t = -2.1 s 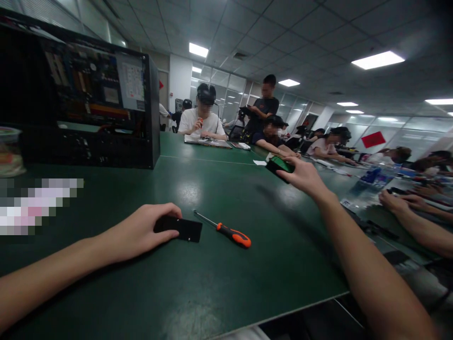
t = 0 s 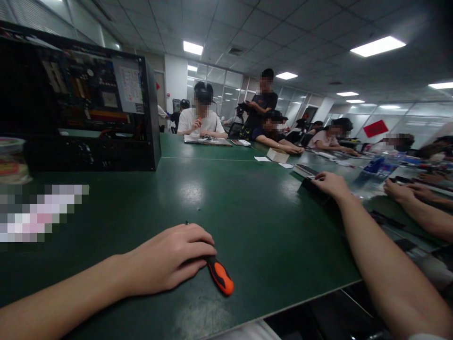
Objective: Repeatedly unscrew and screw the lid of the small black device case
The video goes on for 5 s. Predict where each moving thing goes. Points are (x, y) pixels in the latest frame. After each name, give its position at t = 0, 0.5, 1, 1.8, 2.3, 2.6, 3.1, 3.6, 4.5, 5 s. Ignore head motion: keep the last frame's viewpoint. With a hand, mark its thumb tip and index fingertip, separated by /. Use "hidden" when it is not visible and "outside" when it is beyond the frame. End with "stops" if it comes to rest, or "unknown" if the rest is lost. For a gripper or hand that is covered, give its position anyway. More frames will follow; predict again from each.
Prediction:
orange and black screwdriver: (215, 268) (214, 268) (215, 269) (215, 268) (216, 269) (215, 269) (214, 256) (212, 238) (244, 192) (236, 195)
black device case with green circuit board: hidden hidden hidden hidden hidden hidden (347, 209) (246, 202) (207, 233) (207, 233)
flat black case lid: hidden hidden hidden hidden hidden hidden (348, 202) (246, 195) (205, 227) (206, 227)
left hand: (204, 261)/(219, 260) (204, 262)/(219, 260) (203, 262)/(219, 260) (203, 262)/(219, 260) (203, 262)/(219, 261) (202, 259)/(218, 258) (202, 251)/(210, 252) (199, 241)/(208, 236) (208, 241)/(210, 218) (207, 238)/(211, 220)

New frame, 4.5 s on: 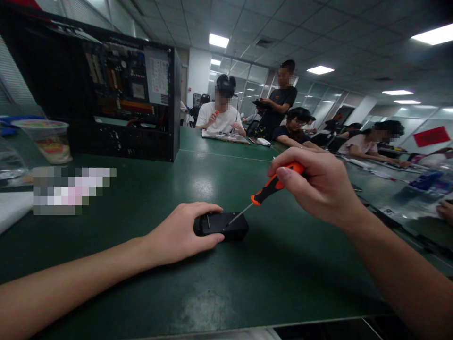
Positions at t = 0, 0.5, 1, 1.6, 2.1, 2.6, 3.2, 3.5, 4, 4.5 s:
orange and black screwdriver: (268, 191) (259, 193) (248, 198) (255, 189) (255, 185) (255, 183) (262, 185) (262, 188) (254, 187) (251, 192)
black device case with green circuit board: (223, 229) (223, 228) (222, 229) (221, 237) stops
flat black case lid: (222, 222) (223, 222) (221, 222) (220, 230) stops
left hand: (221, 236)/(225, 213) (220, 233)/(226, 216) (217, 234)/(224, 218) (227, 246)/(232, 225) (224, 247)/(231, 226) (224, 248)/(233, 227) stops
right hand: (272, 172)/(270, 180) (259, 177)/(260, 184) (252, 203)/(248, 210) (254, 192)/(250, 195) (257, 187)/(241, 184) (254, 181)/(243, 177) (255, 185)/(253, 186) (254, 186)/(251, 186) (247, 185)/(246, 185) (247, 192)/(240, 192)

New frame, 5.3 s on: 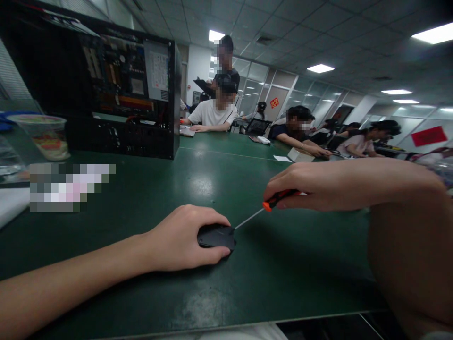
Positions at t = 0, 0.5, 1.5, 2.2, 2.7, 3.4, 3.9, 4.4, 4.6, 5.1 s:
orange and black screwdriver: (276, 199) (267, 198) (267, 208) (258, 220) (245, 218) (279, 205) (260, 217) (258, 222) (259, 224) (249, 225)
black device case with green circuit board: (217, 241) (218, 241) (218, 242) (215, 238) (213, 232) (213, 219) stops
flat black case lid: (216, 235) (216, 237) (217, 236) (213, 231) (212, 223) (213, 211) stops
left hand: (226, 253)/(233, 231) (226, 253)/(233, 230) (228, 254)/(233, 231) (221, 250)/(227, 223) (212, 239)/(215, 219) (215, 224)/(211, 210) stops
right hand: (275, 207)/(266, 211) (269, 207)/(260, 209) (265, 215)/(257, 217) (257, 231)/(247, 227) (239, 225)/(232, 224) (274, 214)/(268, 213) (259, 224)/(252, 217) (257, 226)/(253, 220) (257, 227)/(255, 221) (249, 227)/(245, 219)

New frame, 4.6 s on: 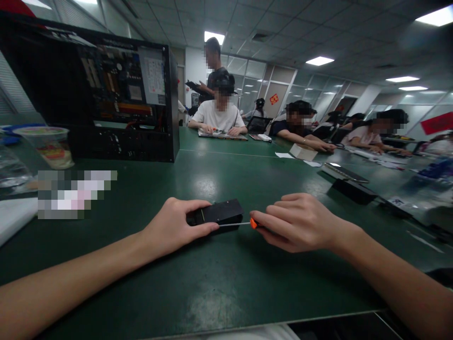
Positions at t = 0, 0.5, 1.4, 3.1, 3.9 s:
orange and black screwdriver: (260, 224) (251, 225) (265, 191) (251, 200) (251, 200)
black device case with green circuit board: (216, 218) (215, 219) (218, 223) (395, 221) (398, 220)
flat black case lid: (215, 212) (214, 212) (215, 201) (208, 217) (215, 225)
left hand: (217, 225)/(212, 208) (216, 224)/(213, 210) (212, 210)/(211, 203) (209, 209)/(211, 208) (213, 228)/(215, 231)
right hand: (258, 227)/(256, 221) (251, 227)/(246, 219) (260, 197)/(255, 192) (395, 219)/(402, 217) (226, 236)/(230, 231)

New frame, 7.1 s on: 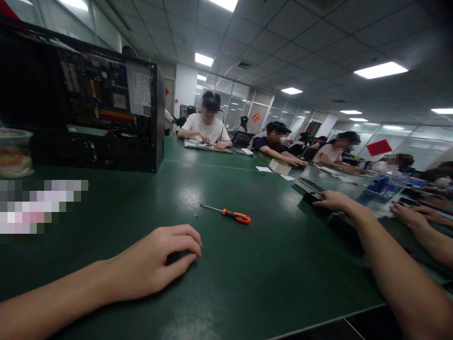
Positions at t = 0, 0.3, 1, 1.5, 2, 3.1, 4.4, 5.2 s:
orange and black screwdriver: (232, 215) (232, 215) (232, 216) (251, 198) (230, 198) (231, 200) (230, 218) (222, 215)
black device case with green circuit board: (315, 202) (275, 192) (203, 253) (207, 252) stops
flat black case lid: (316, 196) (276, 186) (204, 243) (208, 243) stops
left hand: (193, 257)/(202, 265) (193, 253)/(205, 237) (195, 253)/(202, 233) (212, 253)/(217, 236) (211, 252)/(218, 237) (216, 255)/(220, 236) (209, 260)/(215, 241) (211, 260)/(214, 241)
right hand: (314, 200)/(323, 204) (278, 195)/(288, 198) (232, 217)/(232, 211) (245, 186)/(242, 181) (222, 185)/(224, 185) (227, 188)/(223, 190) (225, 211)/(220, 216) (221, 210)/(202, 202)

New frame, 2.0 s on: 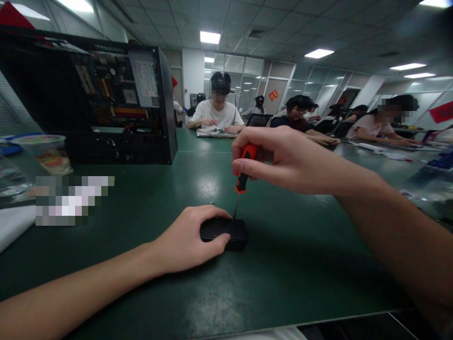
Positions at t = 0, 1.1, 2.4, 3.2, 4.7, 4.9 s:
orange and black screwdriver: (243, 178) (244, 181) (242, 199) (233, 196) hidden hidden
left hand: (228, 236)/(234, 221) (233, 238)/(236, 220) (226, 243)/(231, 225) (229, 243)/(231, 225) (231, 251)/(234, 230) (234, 253)/(234, 231)
right hand: (233, 166)/(235, 166) (239, 169)/(235, 171) (237, 193)/(232, 199) (233, 192)/(211, 185) unknown

